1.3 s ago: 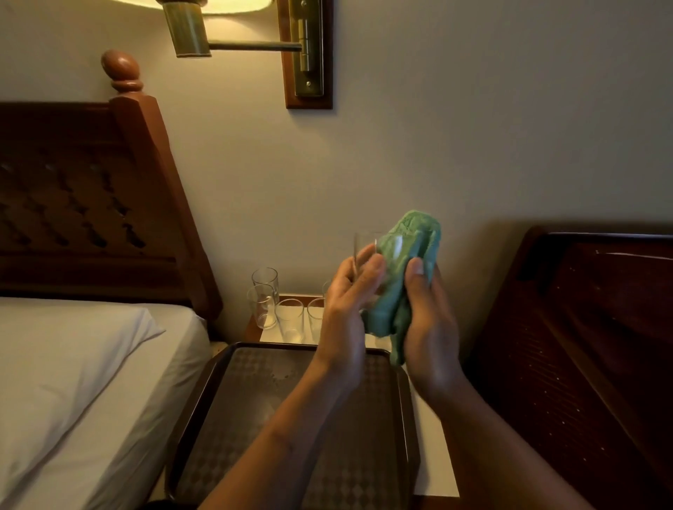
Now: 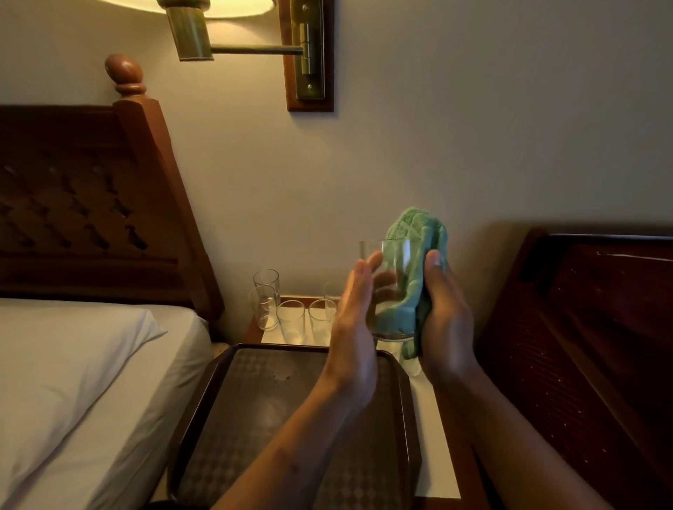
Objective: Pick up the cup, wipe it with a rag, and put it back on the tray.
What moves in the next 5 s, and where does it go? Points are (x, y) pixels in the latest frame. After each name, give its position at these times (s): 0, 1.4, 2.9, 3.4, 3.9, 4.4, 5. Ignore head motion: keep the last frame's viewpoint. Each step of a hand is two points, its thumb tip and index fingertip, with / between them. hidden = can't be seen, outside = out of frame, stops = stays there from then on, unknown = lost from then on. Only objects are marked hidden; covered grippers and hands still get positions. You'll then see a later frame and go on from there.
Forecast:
green rag: (414, 271) (419, 272) (405, 291) (393, 300) (380, 294) (380, 298) (391, 289)
clear drinking glass: (387, 288) (398, 283) (375, 287) (382, 297) (376, 293) stops
left hand: (369, 269)/(390, 262) (386, 263)/(401, 264) (380, 295)/(373, 269) (359, 232)/(387, 262) (345, 221)/(370, 264) (343, 226)/(370, 261) (379, 292)/(366, 264)
right hand: (434, 257)/(400, 246) (439, 254)/(405, 249) (408, 279)/(413, 269) (396, 290)/(388, 284) (393, 293)/(388, 276) (401, 292)/(385, 279) (408, 266)/(396, 267)

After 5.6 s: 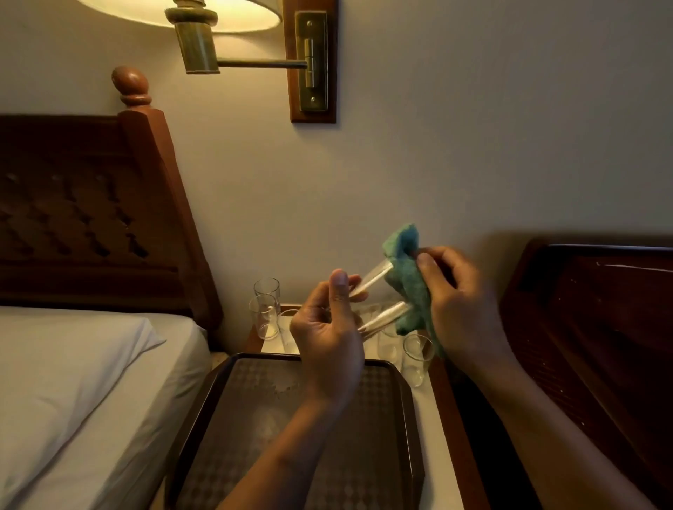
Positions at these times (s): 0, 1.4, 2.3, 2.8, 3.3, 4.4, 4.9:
green rag: (408, 279) (421, 262) (409, 241) (422, 232) (422, 267) (413, 283) (412, 280)
clear drinking glass: (379, 297) (412, 285) (397, 269) (406, 282) (389, 263) (390, 254) (392, 260)
left hand: (334, 272)/(361, 277) (400, 303)/(405, 292) (374, 274)/(424, 299) (402, 271)/(403, 264) (372, 252)/(395, 249) (391, 228)/(370, 215) (378, 232)/(379, 223)
right hand: (433, 247)/(412, 257) (454, 208)/(451, 269) (429, 180)/(424, 243) (408, 200)/(435, 222) (432, 246)/(419, 229) (414, 280)/(419, 238) (412, 284)/(431, 235)

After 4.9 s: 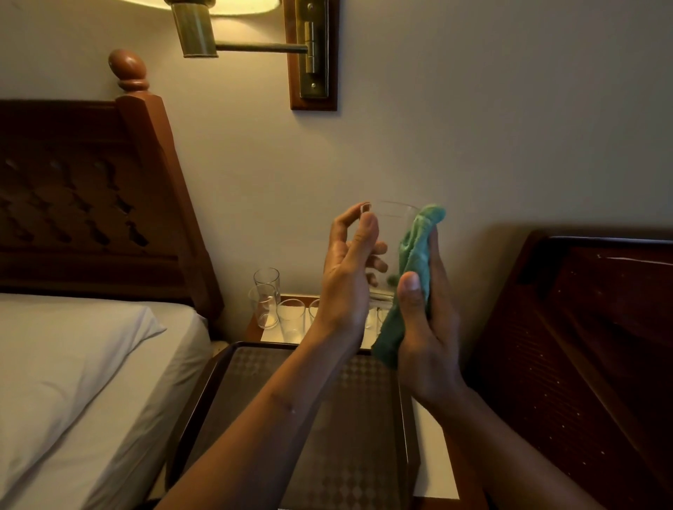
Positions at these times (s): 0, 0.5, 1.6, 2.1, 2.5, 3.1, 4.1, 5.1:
green rag: (410, 269) (399, 277) (417, 275) (417, 316) (402, 251) (402, 265) (416, 290) (418, 275)
clear drinking glass: (390, 249) (390, 254) (384, 265) (381, 255) (366, 270) (376, 267) (387, 282) (388, 278)
left hand: (376, 221)/(378, 211) (365, 220)/(386, 210) (375, 225)/(362, 224) (400, 255)/(354, 210) (360, 236)/(355, 257) (381, 245)/(361, 242) (373, 248)/(392, 246) (370, 253)/(397, 262)
right hand: (409, 272)/(430, 224) (394, 291)/(422, 231) (435, 249)/(393, 243) (432, 267)/(381, 261) (396, 266)/(409, 226) (393, 283)/(398, 249) (433, 261)/(406, 244) (435, 248)/(411, 228)

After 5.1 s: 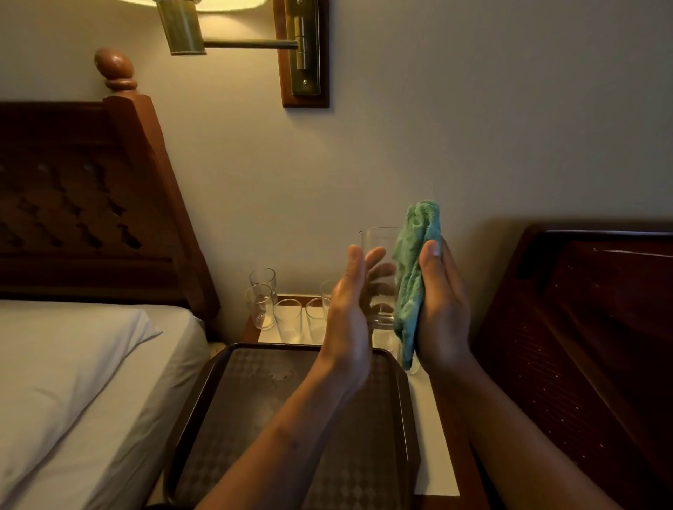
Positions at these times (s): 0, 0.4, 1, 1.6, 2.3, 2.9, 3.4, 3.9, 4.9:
green rag: (414, 273) (416, 284) (387, 283) (357, 318) (359, 367) (359, 367) (359, 368) (360, 367) (404, 304)
clear drinking glass: (384, 277) (383, 286) (359, 286) (309, 254) (303, 287) (306, 295) stops
clear drinking glass: (261, 307) (261, 307) (261, 307) (261, 307) (261, 307) (261, 307) (261, 307) (252, 296) (374, 297)
left hand: (364, 251)/(392, 260) (357, 257)/(395, 262) (366, 260)/(368, 258) (325, 260)/(290, 221) (310, 294)/(307, 269) (311, 297)/(312, 271) (265, 317)/(240, 289) (265, 307)/(243, 295) (369, 279)/(376, 279)
right hand: (431, 245)/(405, 225) (435, 249)/(401, 242) (402, 256)/(382, 245) (371, 290)/(357, 294) (336, 377)/(346, 351) (336, 376)/(348, 350) (338, 376)/(347, 351) (341, 374)/(347, 348) (413, 284)/(401, 268)

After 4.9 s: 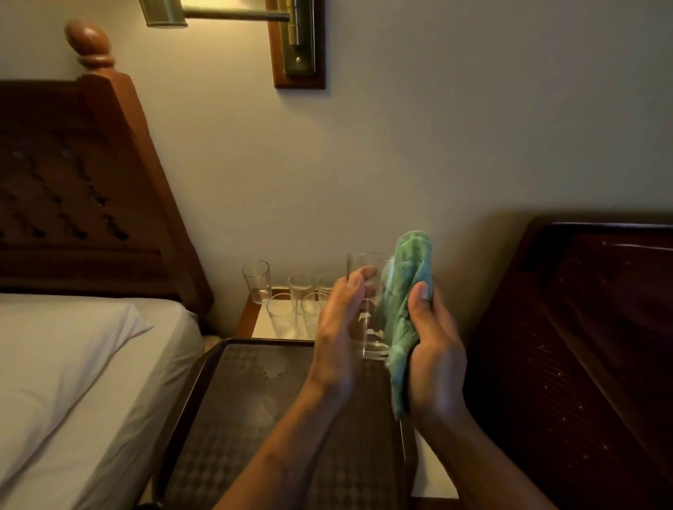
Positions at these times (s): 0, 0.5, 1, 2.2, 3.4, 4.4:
green rag: (405, 305) (407, 299) (406, 300) (431, 268) (360, 291) (382, 284)
clear drinking glass: (372, 306) (376, 305) (372, 307) (400, 287) (336, 306) (359, 300)
left hand: (367, 279)/(375, 277) (375, 272)/(371, 261) (397, 281)/(364, 257) (381, 277)/(393, 269) (330, 259)/(325, 270) (362, 289)/(345, 267)
right hand: (416, 284)/(402, 266) (424, 286)/(405, 263) (421, 285)/(404, 255) (450, 252)/(428, 228) (385, 307)/(372, 268) (408, 256)/(385, 275)

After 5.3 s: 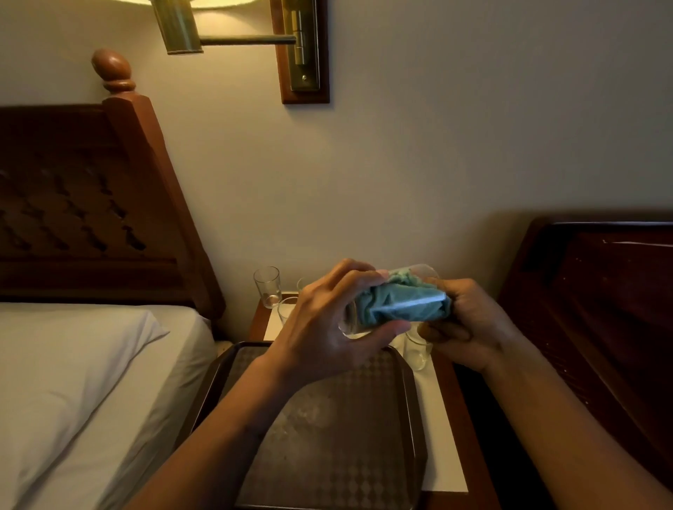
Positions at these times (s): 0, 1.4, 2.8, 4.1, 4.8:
green rag: (402, 302) (421, 256) (418, 247) (404, 283) (403, 282)
clear drinking glass: (391, 302) (407, 283) (405, 280) (362, 261) (366, 273)
left hand: (402, 321)/(379, 272) (388, 304)/(400, 285) (417, 316)/(404, 289) (391, 266)/(378, 259) (391, 281)/(388, 266)
right hand: (415, 285)/(400, 295) (438, 205)/(428, 258) (434, 204)/(429, 248) (402, 287)/(390, 267) (422, 269)/(398, 269)

